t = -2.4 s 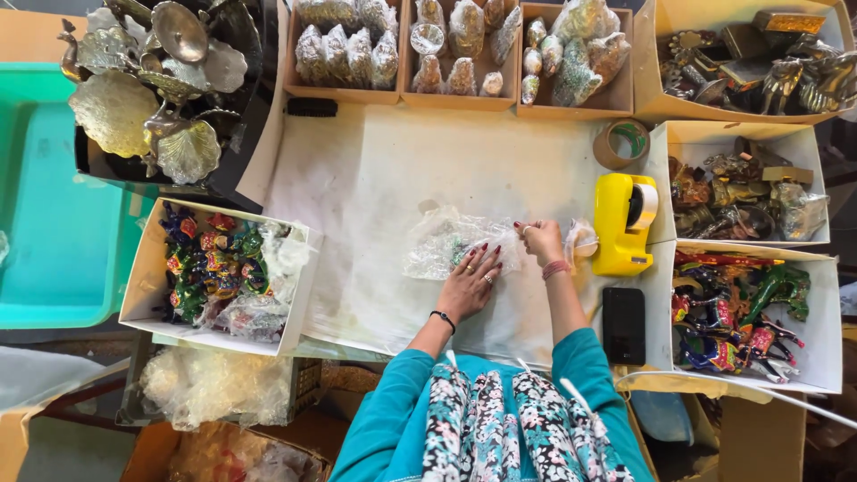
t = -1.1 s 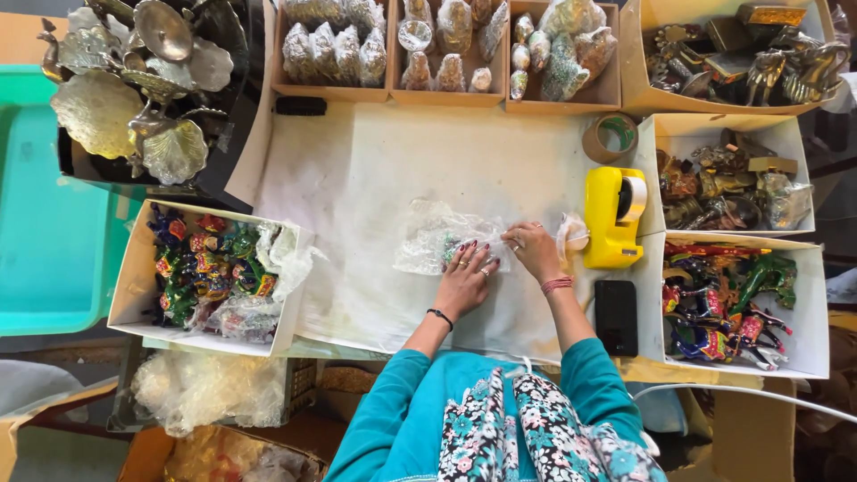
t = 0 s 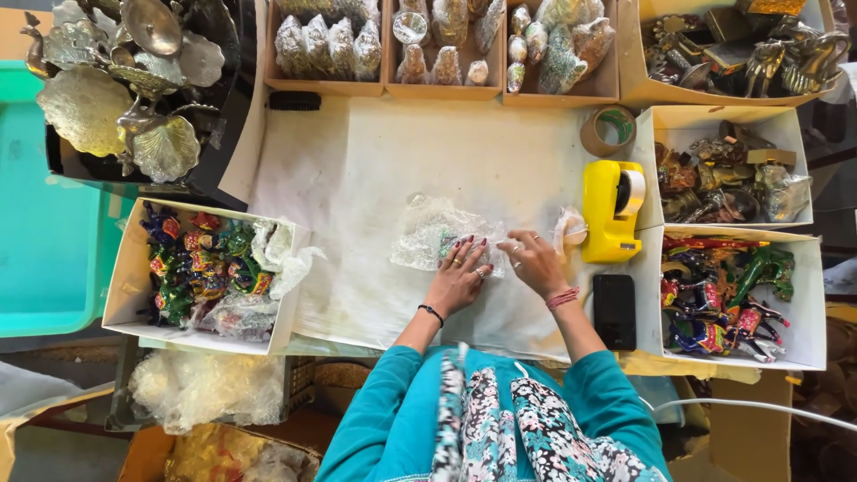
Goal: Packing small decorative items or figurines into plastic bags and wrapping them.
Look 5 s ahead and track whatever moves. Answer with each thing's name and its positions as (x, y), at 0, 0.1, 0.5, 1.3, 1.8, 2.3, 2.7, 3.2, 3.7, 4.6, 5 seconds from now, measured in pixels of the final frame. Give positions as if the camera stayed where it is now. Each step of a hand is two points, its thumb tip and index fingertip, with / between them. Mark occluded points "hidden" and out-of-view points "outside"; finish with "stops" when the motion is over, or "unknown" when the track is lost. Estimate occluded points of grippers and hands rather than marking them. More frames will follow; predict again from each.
right hand: (508, 250)/(502, 246) (506, 254)/(495, 247) (500, 249)/(501, 246) (510, 225)/(510, 226) (518, 223)/(516, 222) (504, 236)/(504, 231) (509, 219)/(511, 219) (518, 220)/(507, 221) (493, 228)/(491, 223) (561, 220)/(552, 220) (574, 344)/(558, 356)

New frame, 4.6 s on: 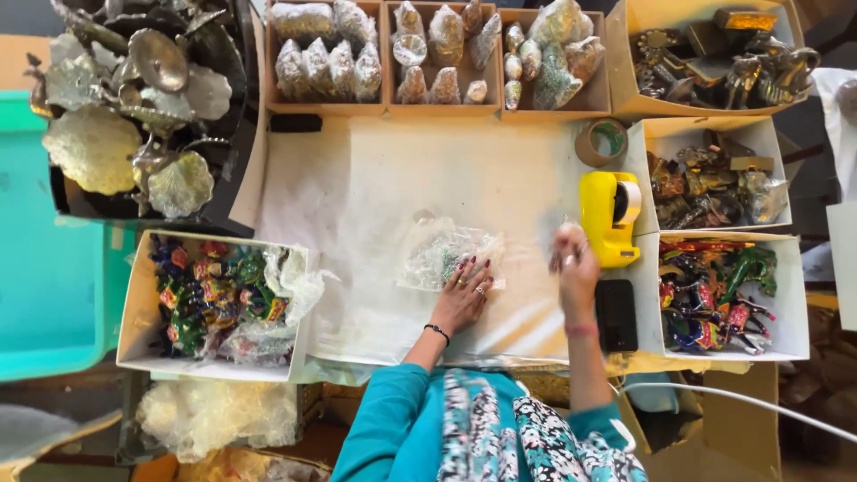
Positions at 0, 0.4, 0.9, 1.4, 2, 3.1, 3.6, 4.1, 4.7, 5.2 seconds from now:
clear bubble wrap sheet: (449, 254) (446, 260) (448, 255) (448, 257) (453, 248) (447, 216) (454, 220) (469, 222) (460, 224) (455, 224)
small green painted figurine: (451, 264) (449, 270) (450, 263) (446, 264) (444, 271) (446, 233) (440, 239) (454, 244) (450, 235) (446, 229)
left hand: (484, 300)/(490, 282) (484, 302)/(490, 281) (483, 301)/(491, 267) (481, 293)/(488, 263) (437, 256)/(428, 236) (405, 240)/(398, 238) (427, 235)/(436, 231) (444, 235)/(459, 244) (448, 242)/(434, 236) (456, 256)/(458, 235)
right hand: (566, 240)/(558, 240) (581, 355)/(565, 367) (566, 378)/(566, 386) (545, 391)/(557, 385) (454, 289)/(452, 262) (431, 254)/(448, 215) (435, 256)/(441, 224) (444, 274)/(455, 243) (472, 260)/(494, 237) (480, 251)/(500, 246)

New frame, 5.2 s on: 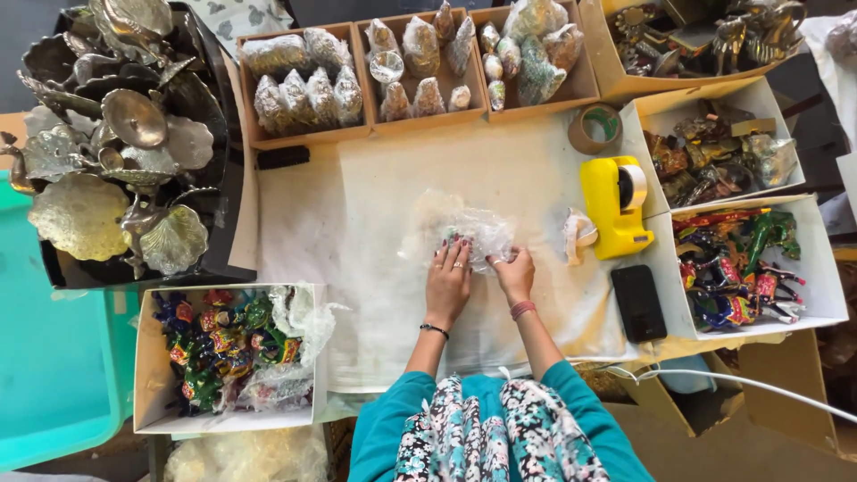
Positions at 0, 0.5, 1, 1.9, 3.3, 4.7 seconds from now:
clear bubble wrap sheet: (461, 233) (443, 227) (444, 228) (441, 230) (437, 228) (441, 246)
small green painted figurine: (453, 241) (451, 245) (450, 250) hidden hidden (444, 258)
left hand: (466, 267)/(466, 245) (468, 270)/(466, 249) (446, 250)/(447, 245) (472, 272)/(457, 243) (468, 282)/(460, 249) (414, 237)/(413, 242)
right hand: (490, 256)/(510, 249) (462, 240)/(465, 235) (477, 240)/(460, 239) (462, 264)/(458, 240) (462, 234)/(467, 231) (463, 279)/(443, 257)

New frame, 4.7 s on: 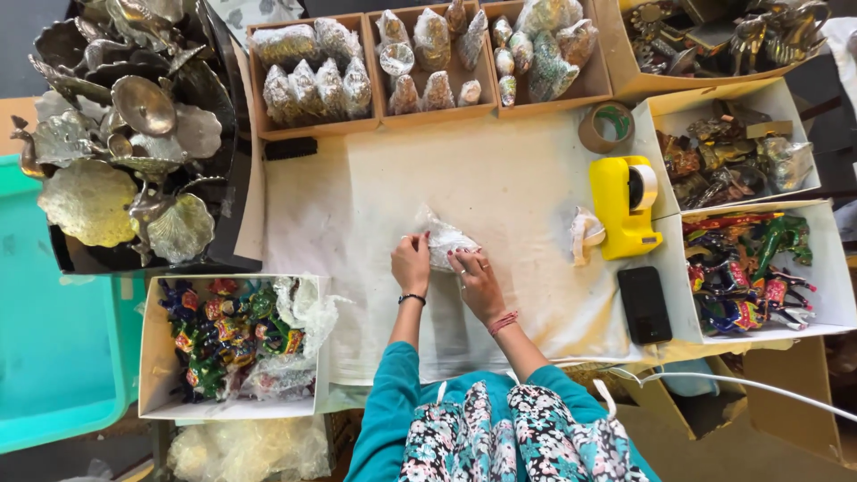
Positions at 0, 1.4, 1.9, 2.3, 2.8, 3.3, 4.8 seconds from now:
clear bubble wrap sheet: (446, 241) (458, 224) (459, 225) (464, 232) (470, 233) (469, 235) (473, 258)
small green painted figurine: (449, 253) (458, 254) (462, 251) (465, 255) (468, 255) (470, 258) (472, 270)
left hand: (419, 231)/(418, 236) (449, 236)/(446, 236) (452, 239)/(451, 237) (455, 244)/(456, 238) (463, 247)/(458, 232) (465, 252)/(463, 241) (471, 268)/(474, 252)
right hand: (467, 275)/(448, 252) (464, 258)/(458, 246) (470, 271)/(460, 249) (472, 238)/(470, 227) (472, 239)/(472, 236) (475, 234)/(481, 223) (477, 242)/(476, 228)

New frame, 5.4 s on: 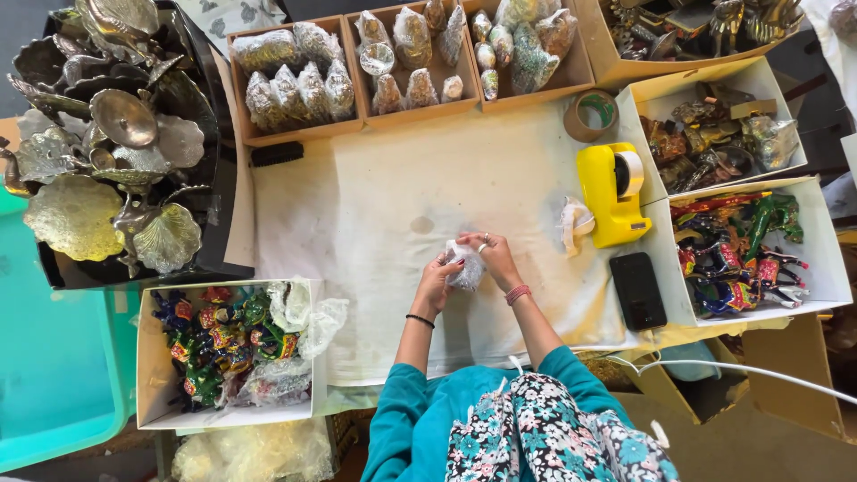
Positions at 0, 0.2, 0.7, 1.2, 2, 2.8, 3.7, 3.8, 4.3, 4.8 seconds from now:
clear bubble wrap sheet: (463, 262) (461, 263) (462, 262) (459, 261) (458, 251) (470, 241) (494, 222) (504, 228) (516, 221) (512, 210)
small green painted figurine: (465, 272) (462, 273) (464, 270) (459, 267) (458, 257) (470, 246) (493, 225) (502, 230) (514, 224) (512, 213)
left hand: (460, 263)/(461, 250) (459, 264)/(457, 248) (460, 264)/(459, 252) (460, 262)/(454, 243) (448, 246)/(461, 237) (458, 241)/(466, 221) (504, 241)/(486, 208) (511, 246)/(495, 213) (517, 241)/(508, 210) (443, 213)/(477, 190)
right hand: (472, 240)/(459, 239) (464, 249)/(464, 226) (466, 252)/(463, 242) (472, 268)/(463, 255) (472, 268)/(460, 258) (481, 250)/(478, 230) (532, 255)/(545, 224) (543, 234)/(559, 203) (533, 234)/(528, 202) (530, 223)/(531, 195)

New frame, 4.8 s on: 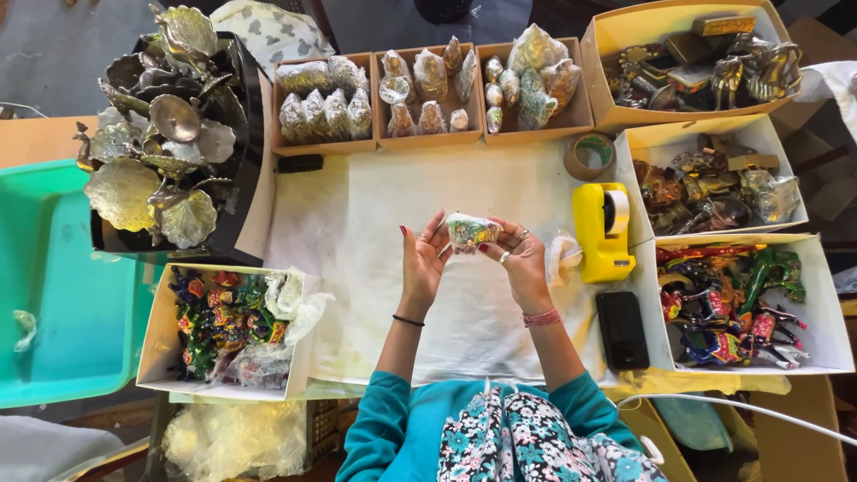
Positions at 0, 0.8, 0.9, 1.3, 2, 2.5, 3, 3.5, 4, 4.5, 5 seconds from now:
clear bubble wrap sheet: (470, 232) (469, 224) (471, 226) (465, 227) (470, 223) (471, 227) (465, 237) (477, 242) (482, 251) (487, 244) (501, 255)
small green painted figurine: (470, 234) (471, 227) (472, 228) (465, 230) (470, 225) (471, 229) (463, 237) (465, 244) (461, 253) (462, 256) (470, 267)
left hand: (405, 227)/(443, 211) (462, 235)/(469, 225) (464, 236)/(471, 227) (466, 247)/(467, 230) (466, 245)/(461, 226) (465, 249)/(462, 232) (460, 250)/(461, 242) (462, 254)/(460, 241) (470, 261)/(469, 248) (471, 260)/(468, 252) (474, 266)/(480, 255)
right hand: (484, 245)/(490, 220) (489, 246)/(490, 236) (487, 247)/(488, 238) (487, 245)/(487, 235) (486, 244)/(484, 235) (481, 243)/(479, 230) (492, 246)/(486, 235) (492, 243)/(492, 233) (508, 242)/(507, 225) (509, 244)/(480, 225) (524, 258)/(514, 205)

